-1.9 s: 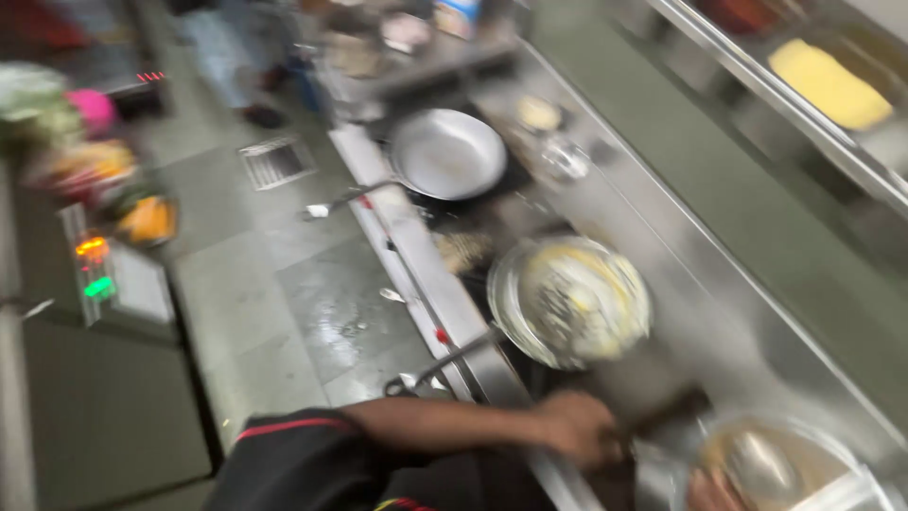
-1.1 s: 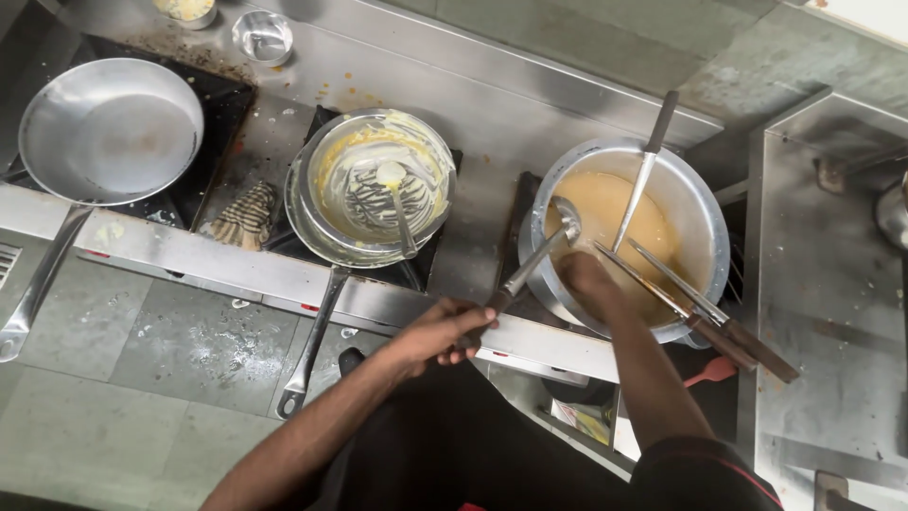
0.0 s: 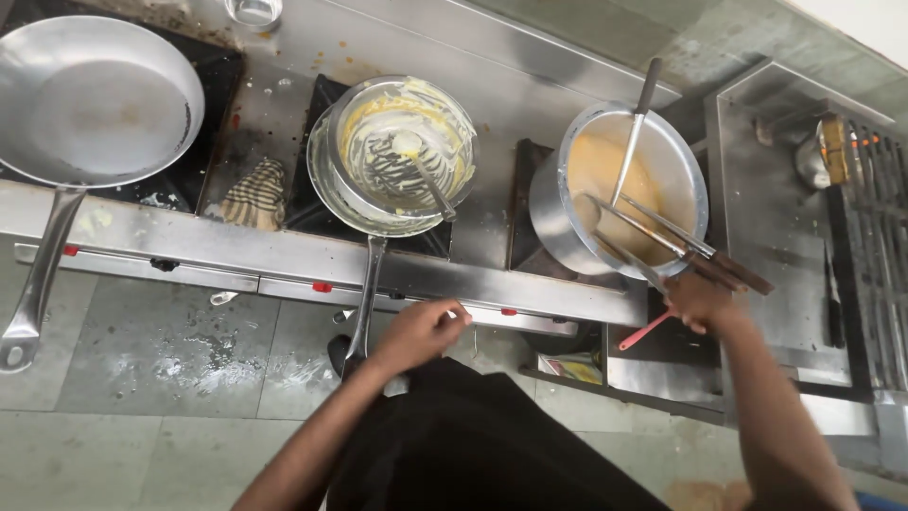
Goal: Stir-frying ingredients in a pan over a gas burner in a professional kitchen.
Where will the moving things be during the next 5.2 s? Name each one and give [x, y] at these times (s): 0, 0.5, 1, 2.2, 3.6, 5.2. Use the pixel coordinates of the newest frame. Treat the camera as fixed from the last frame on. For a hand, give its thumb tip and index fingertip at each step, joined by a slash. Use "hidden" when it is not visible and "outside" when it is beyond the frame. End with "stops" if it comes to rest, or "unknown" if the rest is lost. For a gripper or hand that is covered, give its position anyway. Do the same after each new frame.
steel ladle with wooden handle: [627, 253] [607, 245] [629, 228] [596, 260] [344, 238] outside
aluminium frying pan: [96, 102] [96, 102] [96, 102] [58, 120] [94, 115] [63, 114]
striped cloth: [255, 196] [255, 196] [255, 196] [255, 196] [255, 196] [232, 111]
left hand: [469, 321]/[463, 323] [448, 358]/[443, 367] [467, 430]/[465, 435] [87, 300]/[16, 279] [67, 317]/[35, 307] outside
right hand: [668, 289]/[670, 305] [636, 273]/[642, 262] [643, 304]/[641, 308] [556, 315]/[551, 333] [309, 299]/[312, 292] [251, 146]/[234, 125]

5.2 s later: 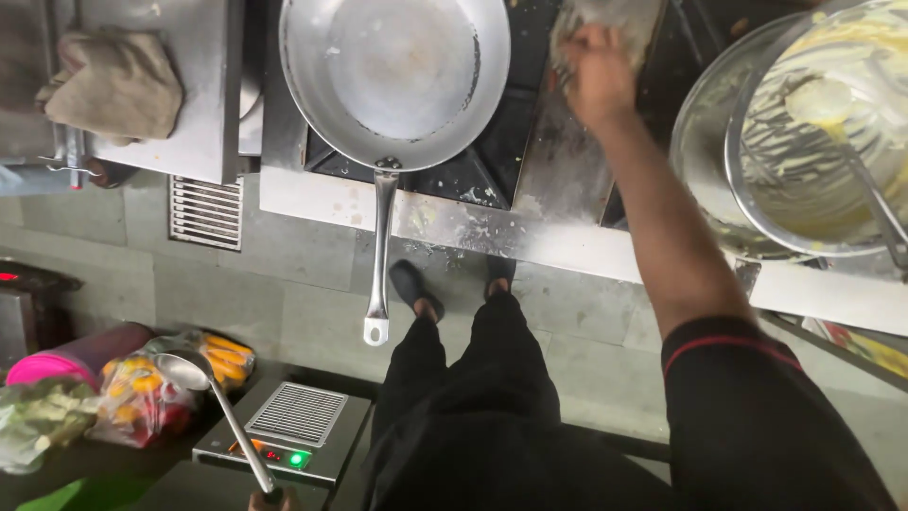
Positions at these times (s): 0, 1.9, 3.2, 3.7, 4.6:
steel ladle with wooden handle: [228, 416] [236, 347] hidden hidden [715, 205]
aluminium frying pan: [394, 60] [394, 60] [467, 68] outside [487, 17]
striped cloth: [593, 35] [597, 243] stops
left hand: [288, 466]/[274, 476] [290, 439]/[284, 439] [456, 364]/[449, 389] [519, 330]/[490, 336] [492, 349]/[476, 342]
right hand: [585, 76]/[566, 44] [521, 247]/[517, 231] unknown

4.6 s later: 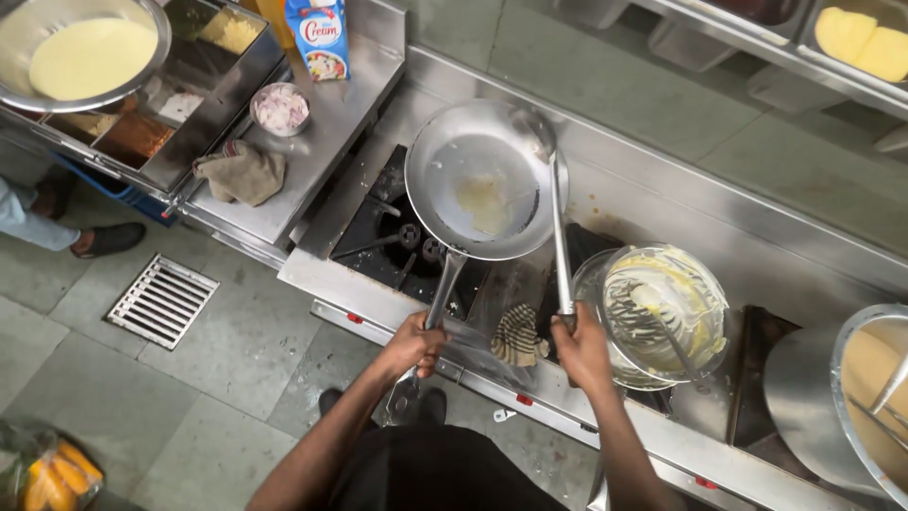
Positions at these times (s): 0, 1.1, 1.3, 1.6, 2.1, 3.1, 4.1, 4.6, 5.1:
steel ladle with wooden handle: [558, 230] [480, 269] stops
aluminium frying pan: [487, 180] [443, 212] stops
small steel onion bowl: [281, 109] [281, 109] [281, 109] [281, 109] [311, 133] [453, 213] [244, 111] stops
left hand: [449, 337]/[439, 334] [383, 353]/[398, 355] [386, 350]/[402, 348] [387, 342]/[399, 343] [390, 329]/[395, 336] [312, 376]/[323, 380] [1, 104]/[16, 116] [15, 96]/[36, 103] [108, 192]/[111, 205]
right hand: [556, 319]/[563, 317] [495, 305]/[500, 306] [410, 229]/[410, 226] [306, 138]/[297, 118] [325, 170]/[332, 166] [485, 212]/[479, 218] [292, 116]/[287, 109] [263, 268]/[265, 273] [315, 297]/[316, 303]

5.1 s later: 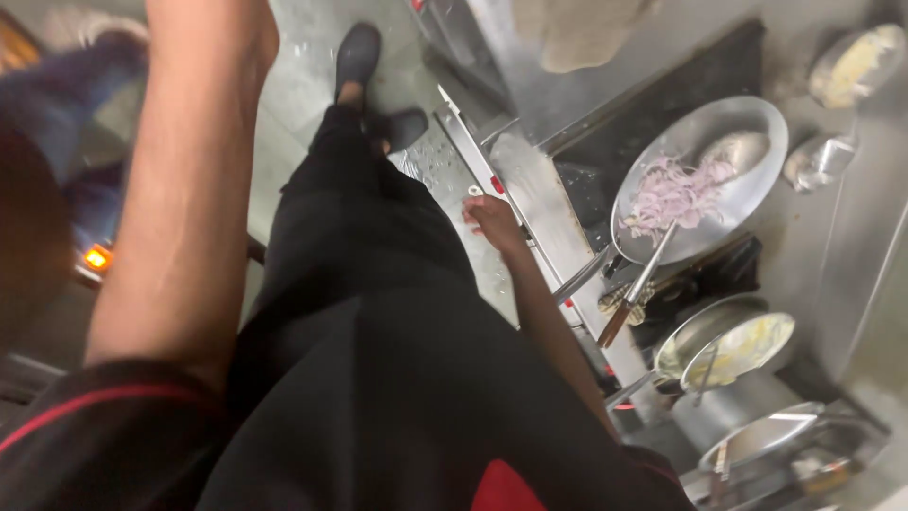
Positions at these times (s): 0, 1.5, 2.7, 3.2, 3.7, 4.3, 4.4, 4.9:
left hand: outside [322, 201]/[322, 212] outside unknown
right hand: [472, 207]/[465, 207] [495, 188]/[508, 194] outside outside [655, 102]/[662, 89] [682, 78]/[679, 64] outside [359, 12]/[361, 24]

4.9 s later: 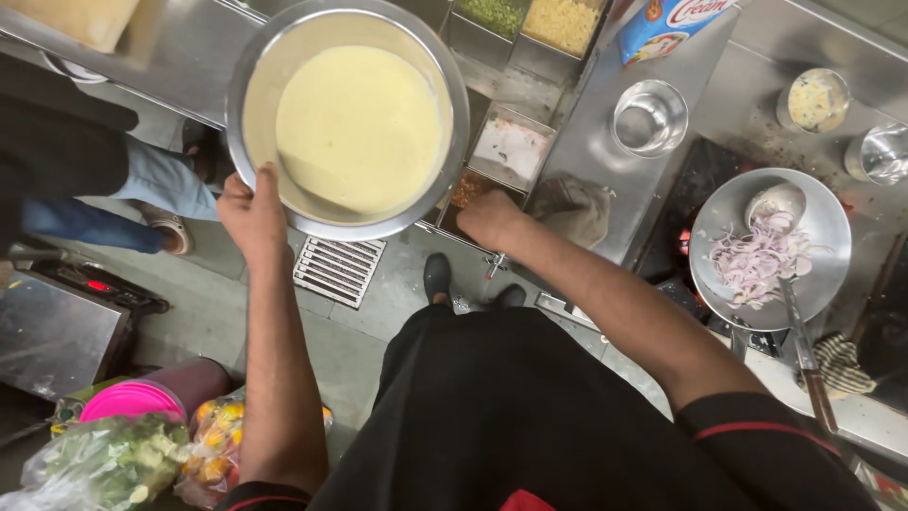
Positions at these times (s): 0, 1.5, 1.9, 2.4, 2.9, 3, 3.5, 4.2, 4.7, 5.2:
large steel bowl of pale yellow sauce: [348, 119] [360, 111] [380, 84] [398, 82] [389, 81] [388, 75] [384, 71] [396, 105] [359, 62] [363, 65]
left hand: [264, 165]/[271, 178] [279, 158]/[282, 179] [285, 94]/[285, 112] [287, 58]/[269, 95] [290, 62]/[265, 69] [297, 63]/[272, 73] [301, 65]/[294, 69] [284, 69]/[280, 69] [259, 41]/[232, 55] [277, 38]/[252, 60]
right hand: [478, 223]/[480, 227] [787, 244]/[780, 233] [768, 211]/[755, 202] [411, 230]/[403, 224] [408, 226]/[405, 226] [407, 219]/[404, 218] [754, 256]/[761, 245] [331, 200]/[326, 194] [317, 191]/[321, 197] [346, 214]/[341, 206]

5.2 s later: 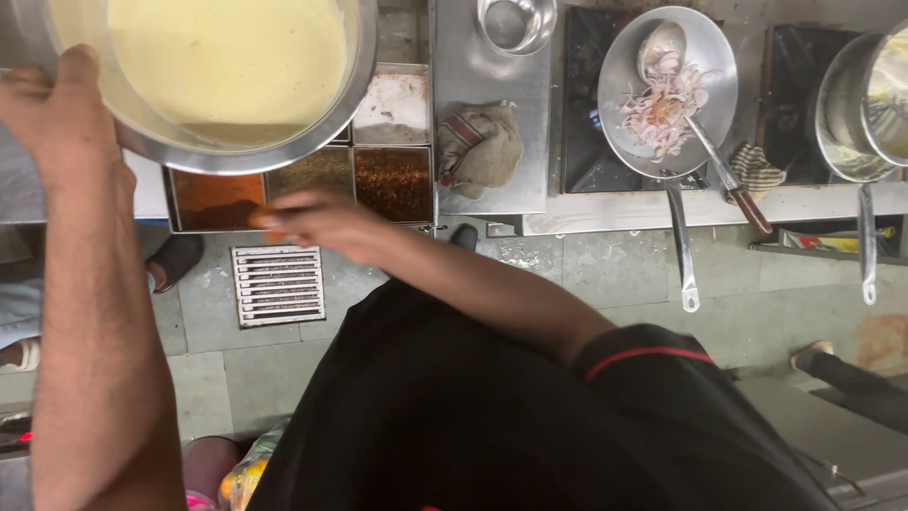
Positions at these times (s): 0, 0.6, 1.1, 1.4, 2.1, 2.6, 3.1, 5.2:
large steel bowl of pale yellow sauce: [203, 50] [224, 68] [208, 65] [201, 34] [260, 33] [256, 11] [273, 64] [412, 144]
left hand: [84, 56]/[70, 94] [91, 70]/[69, 77] [114, 72]/[123, 120] [127, 91]/[125, 139] [163, 133]/[157, 161] [111, 128]/[91, 140] [151, 131]/[164, 167] [572, 264]/[553, 274]
right hand: [270, 220]/[262, 214] [697, 92]/[693, 78] [405, 92]/[394, 83] [406, 97]/[398, 90] [517, 7]/outside [706, 55]/[704, 51] [715, 63]/[703, 56] outside

